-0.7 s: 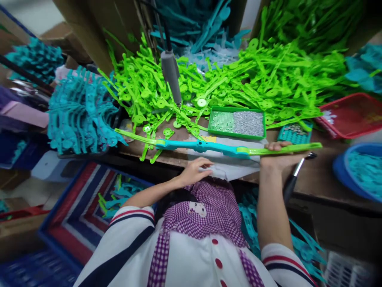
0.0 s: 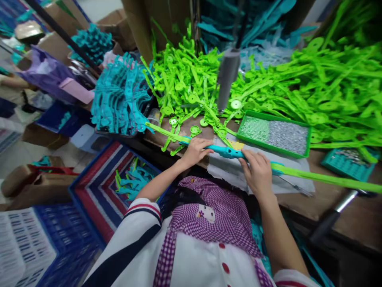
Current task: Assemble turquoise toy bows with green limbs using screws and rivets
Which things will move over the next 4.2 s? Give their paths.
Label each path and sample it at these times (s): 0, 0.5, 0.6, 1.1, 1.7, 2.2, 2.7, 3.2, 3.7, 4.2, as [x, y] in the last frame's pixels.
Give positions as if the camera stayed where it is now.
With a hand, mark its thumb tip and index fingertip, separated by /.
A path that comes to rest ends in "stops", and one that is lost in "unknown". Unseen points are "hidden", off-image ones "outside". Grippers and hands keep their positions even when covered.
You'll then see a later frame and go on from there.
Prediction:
turquoise toy bow with green limbs: [229, 152] [230, 152] [227, 152] [228, 147] [232, 145] [228, 154] [225, 159] stops
small mallet with black grip: [336, 213] [336, 213] [336, 213] [336, 213] [336, 213] [341, 200] [356, 219] [300, 200] [313, 201] [301, 200]
left hand: [212, 151]/[214, 146] [200, 147]/[202, 142] [194, 145]/[197, 135] [204, 150]/[209, 135] [221, 145]/[218, 141] [210, 151]/[225, 151] [215, 162]/[224, 159] [217, 164]/[228, 161] [217, 166]/[228, 163] [214, 165]/[225, 162]
right hand: [239, 161]/[239, 151] [239, 159]/[239, 153] [239, 159]/[238, 153] [239, 151]/[238, 146] [301, 187]/[302, 190] [327, 199]/[342, 204] [346, 211]/[352, 209] [294, 207]/[294, 205] [292, 203]/[303, 193] [299, 209]/[308, 201]

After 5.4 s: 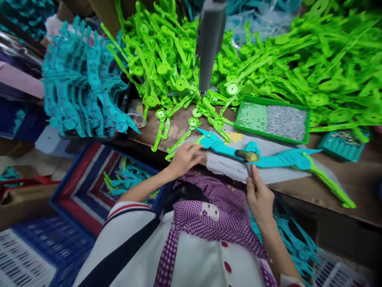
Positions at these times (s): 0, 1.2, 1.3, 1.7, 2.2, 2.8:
turquoise toy bow with green limbs: [253, 155] [245, 155] [244, 156] [250, 153] [253, 152] [258, 145]
small mallet with black grip: [249, 167] [203, 148] [199, 151] [187, 144] [313, 194] [302, 184]
left hand: [203, 156]/[203, 147] [173, 151]/[174, 159] [172, 151]/[174, 159] [173, 152]/[174, 158] [177, 159]/[173, 149] [180, 138]/[180, 136]
right hand: [247, 177]/[249, 165] [211, 159]/[208, 147] [205, 161]/[200, 149] [194, 154]/[189, 138] [305, 204]/[317, 194] [303, 192]/[304, 184]

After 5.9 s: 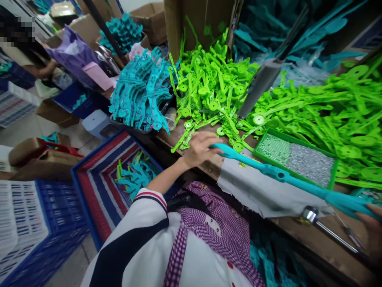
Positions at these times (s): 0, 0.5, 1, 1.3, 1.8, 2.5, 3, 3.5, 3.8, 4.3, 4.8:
turquoise toy bow with green limbs: [276, 174] [278, 174] [268, 175] [264, 171] [266, 173] [154, 174] [122, 163] [111, 183] [114, 194] [124, 187] [124, 187]
left hand: [220, 148]/[220, 142] [201, 145]/[206, 137] [200, 142]/[202, 141] [206, 136]/[204, 134] [205, 136]/[202, 134] [31, 174]/[20, 162] [174, 191]/[159, 172] [114, 197]/[120, 197] [116, 202]/[119, 202] [122, 157]/[117, 155] [157, 103]/[152, 96]

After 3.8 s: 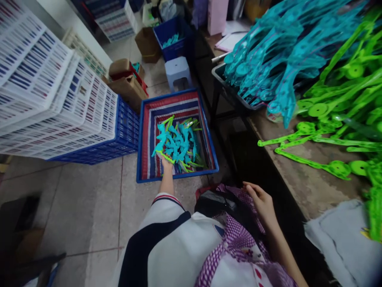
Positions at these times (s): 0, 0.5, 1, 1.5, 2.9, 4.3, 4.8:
turquoise toy bow with green limbs: [164, 140] [174, 141] [174, 141] [174, 141] hidden hidden hidden
turquoise bow half-shell with wires and LEDs: hidden [296, 67] [294, 59] outside hidden outside outside
left hand: [166, 149]/[167, 150] [202, 115]/[198, 110] [293, 72]/[297, 58] [353, 80]/[341, 57] unknown
right hand: [245, 186]/[242, 184] [264, 214]/[256, 206] [306, 243]/[289, 232] outside/[369, 208] unknown

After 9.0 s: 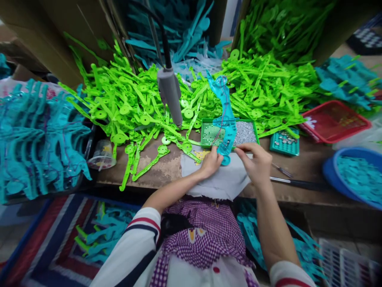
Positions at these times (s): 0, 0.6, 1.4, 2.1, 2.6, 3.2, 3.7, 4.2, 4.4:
turquoise bow half-shell with wires and LEDs: [227, 119] [226, 120] [226, 122] [228, 121] [228, 122] [268, 154] [201, 175] [194, 171] [194, 171]
left hand: [218, 156]/[218, 152] [218, 156]/[219, 151] [217, 156]/[218, 152] [219, 156]/[220, 153] [220, 157]/[220, 153] [226, 200]/[234, 193] [171, 187]/[167, 182] [197, 195]/[201, 192] [205, 196]/[214, 194]
right hand: [234, 148]/[235, 143] [230, 144]/[226, 141] [277, 143]/[276, 143] [228, 146]/[227, 145] [224, 152]/[224, 144] [264, 171]/[264, 164] [215, 177]/[212, 166] [214, 201]/[216, 197] [215, 192]/[216, 193]

